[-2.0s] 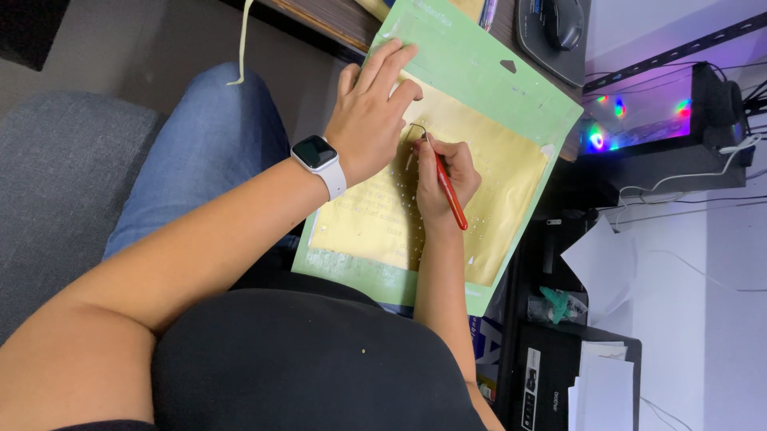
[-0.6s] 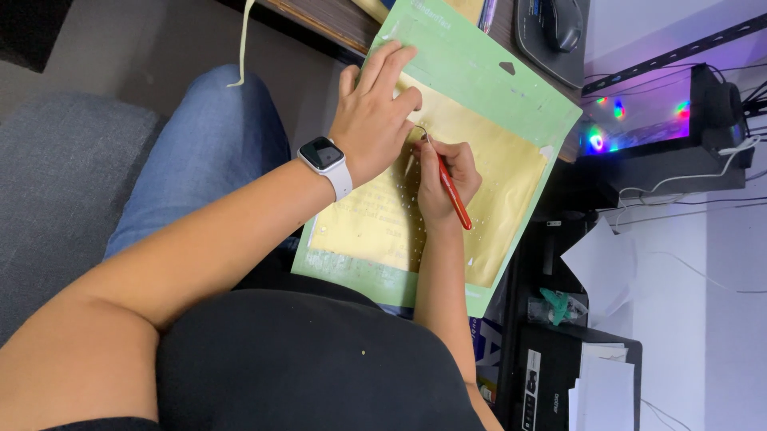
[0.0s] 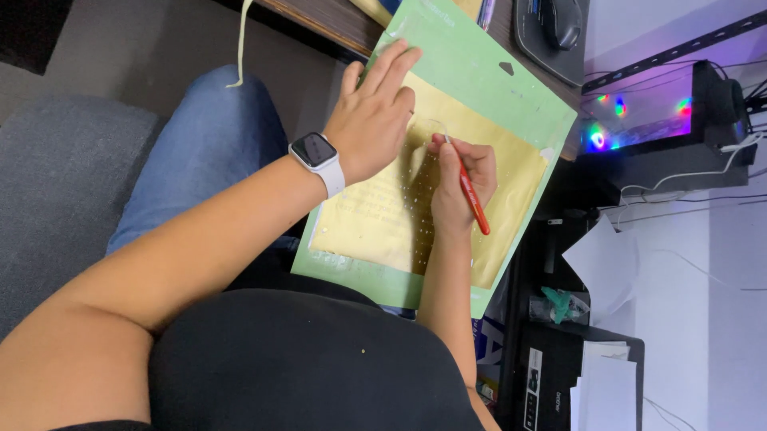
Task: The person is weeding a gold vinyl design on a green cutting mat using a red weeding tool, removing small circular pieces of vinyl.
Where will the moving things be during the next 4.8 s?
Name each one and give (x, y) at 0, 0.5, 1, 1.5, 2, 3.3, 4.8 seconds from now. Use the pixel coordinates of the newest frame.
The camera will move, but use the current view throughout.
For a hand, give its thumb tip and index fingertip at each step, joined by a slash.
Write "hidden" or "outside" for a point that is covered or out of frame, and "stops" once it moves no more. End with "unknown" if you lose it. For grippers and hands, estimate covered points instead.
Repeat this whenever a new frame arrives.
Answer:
green cutting mat with gold vinyl sheet: (433, 172) (433, 176) (433, 177) (434, 176) (434, 177) (433, 173) (390, 140)
red weeding tool: (469, 192) (445, 193) (439, 191) (445, 190) (441, 188) (497, 199) (492, 228)
small white tape scrap: (548, 154) (548, 154) (548, 154) (548, 154) (548, 154) (547, 161) (520, 103)
left hand: (406, 113)/(401, 118) (390, 115)/(417, 92) (386, 107)/(418, 92) (384, 111)/(416, 95) (396, 118)/(417, 95) (369, 118)/(358, 68) (273, 75)/(262, 40)
right hand: (450, 147)/(452, 148) (431, 147)/(429, 154) (425, 147)/(423, 154) (429, 146)/(428, 153) (424, 145)/(424, 153) (493, 154)/(487, 161) (494, 198)/(487, 198)

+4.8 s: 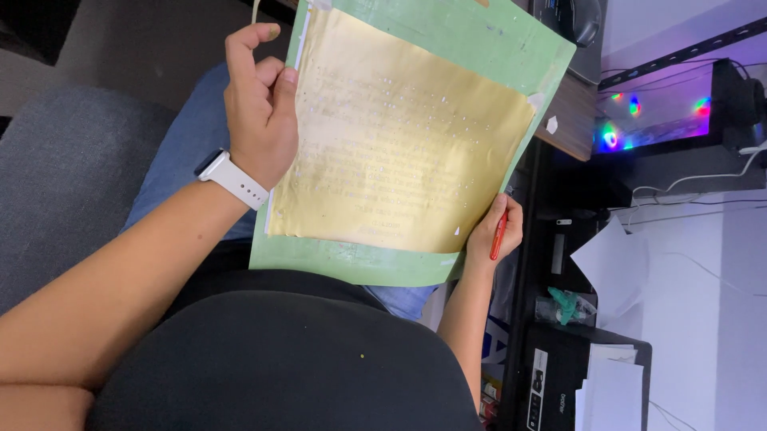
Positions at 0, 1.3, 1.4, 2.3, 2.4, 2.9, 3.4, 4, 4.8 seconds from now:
red weeding tool: (501, 229) (501, 229) (501, 229) (502, 231) (500, 227) (498, 224) (499, 227) (504, 227) (536, 255)
left hand: (285, 71)/(275, 34) (298, 86)/(271, 52) (299, 112)/(270, 70) (292, 131)/(267, 89) (302, 138)/(269, 89) (291, 128)/(269, 90) (292, 132)/(266, 89) (279, 130)/(263, 96) (284, 136)/(258, 96)
right hand: (504, 198)/(497, 198) (504, 197)/(496, 198) (503, 197)/(498, 197) (497, 193)/(502, 196) (494, 192)/(498, 195) (491, 190)/(496, 191) (494, 191)/(497, 192) (503, 193)/(499, 192) (541, 210)/(537, 188)

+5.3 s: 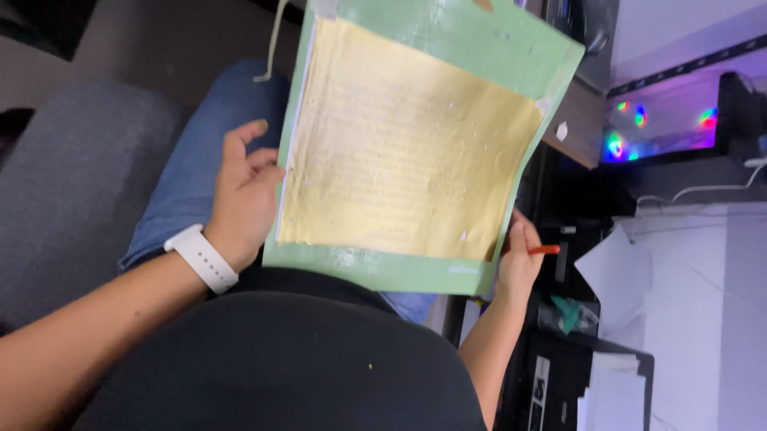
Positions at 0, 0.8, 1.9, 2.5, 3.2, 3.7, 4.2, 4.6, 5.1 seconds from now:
green cutting mat with gold vinyl sheet: (405, 145) (406, 142) (386, 86) outside outside stops
red weeding tool: (536, 250) (520, 241) (524, 227) (579, 62) outside outside stops
small white tape scrap: (561, 132) (561, 132) (561, 132) (561, 132) (561, 132) (560, 101) (477, 116) (461, 118) (446, 116)
small white tape scrap: (543, 105) (536, 108) (538, 15) outside hidden hidden hidden hidden hidden
left hand: (278, 170)/(261, 127) (264, 163)/(255, 112) (228, 103)/(209, 33) outside (451, 72)/(502, 46) (447, 173)/(482, 160) (418, 168)/(451, 139) (432, 159)/(446, 131) (433, 149)/(434, 135)
right hand: (520, 225)/(513, 210) (505, 214)/(501, 205) (501, 199)/(494, 190) (534, 108)/(546, 86) (531, 71)/(529, 52) (557, 125)/(555, 110) (467, 142)/(474, 134) (451, 139)/(459, 133) (446, 134)/(453, 135)

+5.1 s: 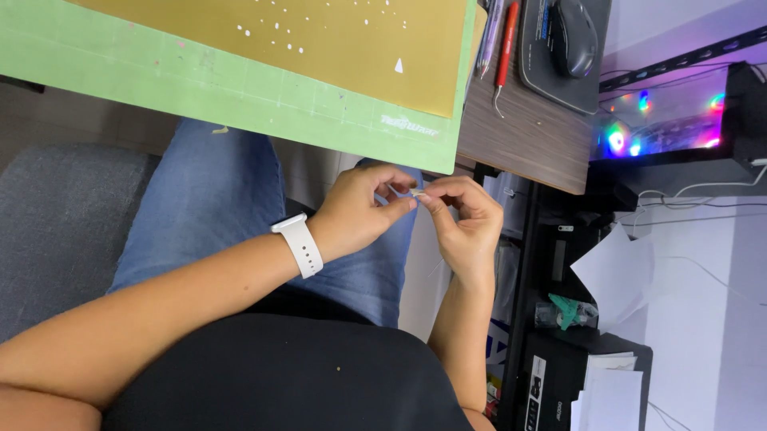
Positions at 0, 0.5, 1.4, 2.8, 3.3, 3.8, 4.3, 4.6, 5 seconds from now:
small white tape scrap: (416, 193) (526, 135) hidden hidden hidden hidden hidden hidden hidden
small white tape scrap: hidden hidden hidden (461, 31) (470, 54) (468, 66) (468, 67) (474, 72) (480, 78)
left hand: (411, 203)/(413, 185) (434, 242)/(430, 243) outside outside/(462, 32) (462, 52)/(449, 93) (461, 39)/(467, 85) (435, 11)/(471, 63) (480, 77)/(466, 110) (481, 54)/(440, 130)
right hand: (423, 191)/(430, 192) (540, 140)/(545, 129) outside (462, 42)/(475, 43) (451, 57)/(493, 13) (460, 60)/(471, 71) (464, 67)/(477, 77) (474, 69)/(487, 57) (479, 76)/(478, 84)

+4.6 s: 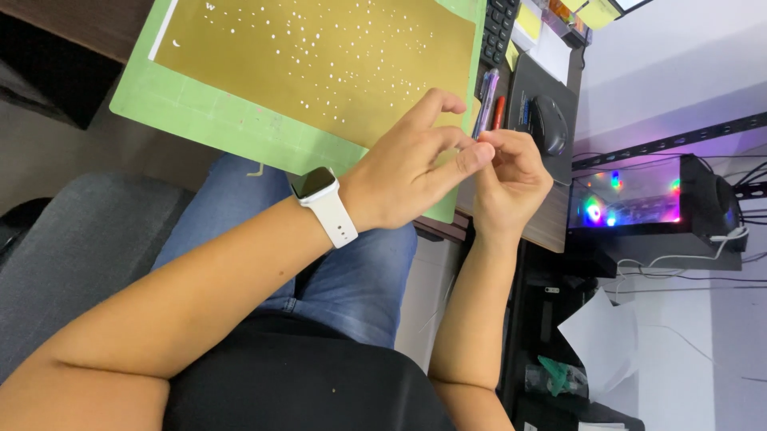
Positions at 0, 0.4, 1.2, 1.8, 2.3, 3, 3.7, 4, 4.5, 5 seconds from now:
small white tape scrap: (474, 147) (478, 151) (486, 159) (477, 167) (479, 167) (481, 167) (490, 173) (496, 177) (468, 183) (468, 180)
left hand: (482, 151)/(468, 173) (482, 136)/(448, 187) (470, 121)/(481, 157) (468, 131)/(469, 161) (492, 176)/(456, 188) (451, 108)/(481, 161) (460, 123)/(482, 168) (459, 126)/(480, 163) (468, 173)/(468, 168) (468, 169)/(471, 174)
right hand: (474, 144)/(484, 137) (477, 150)/(477, 155) (477, 158)/(482, 159) (477, 163)/(479, 169) (469, 163)/(467, 169) (482, 167)/(486, 171) (487, 166)/(477, 175) (496, 172)/(485, 181) (470, 179)/(471, 178) (469, 180)/(469, 179)

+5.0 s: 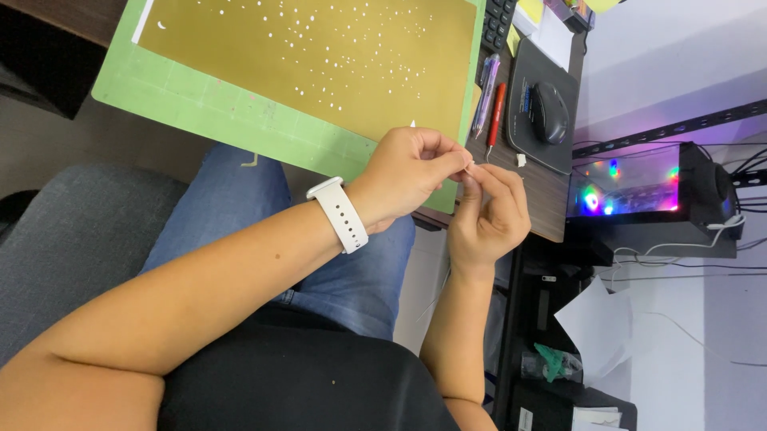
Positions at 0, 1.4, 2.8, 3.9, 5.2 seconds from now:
small white tape scrap: (469, 169) (477, 149) (474, 149) (469, 158) (522, 160)
left hand: (469, 158)/(472, 162) (474, 150)/(478, 141) (472, 146)/(475, 134) (467, 165)/(464, 164) (471, 238)/(461, 249)
right hand: (470, 169)/(470, 168) (452, 176)/(475, 139) (458, 163)/(477, 152) (455, 171)/(468, 171) (524, 169)/(527, 167)

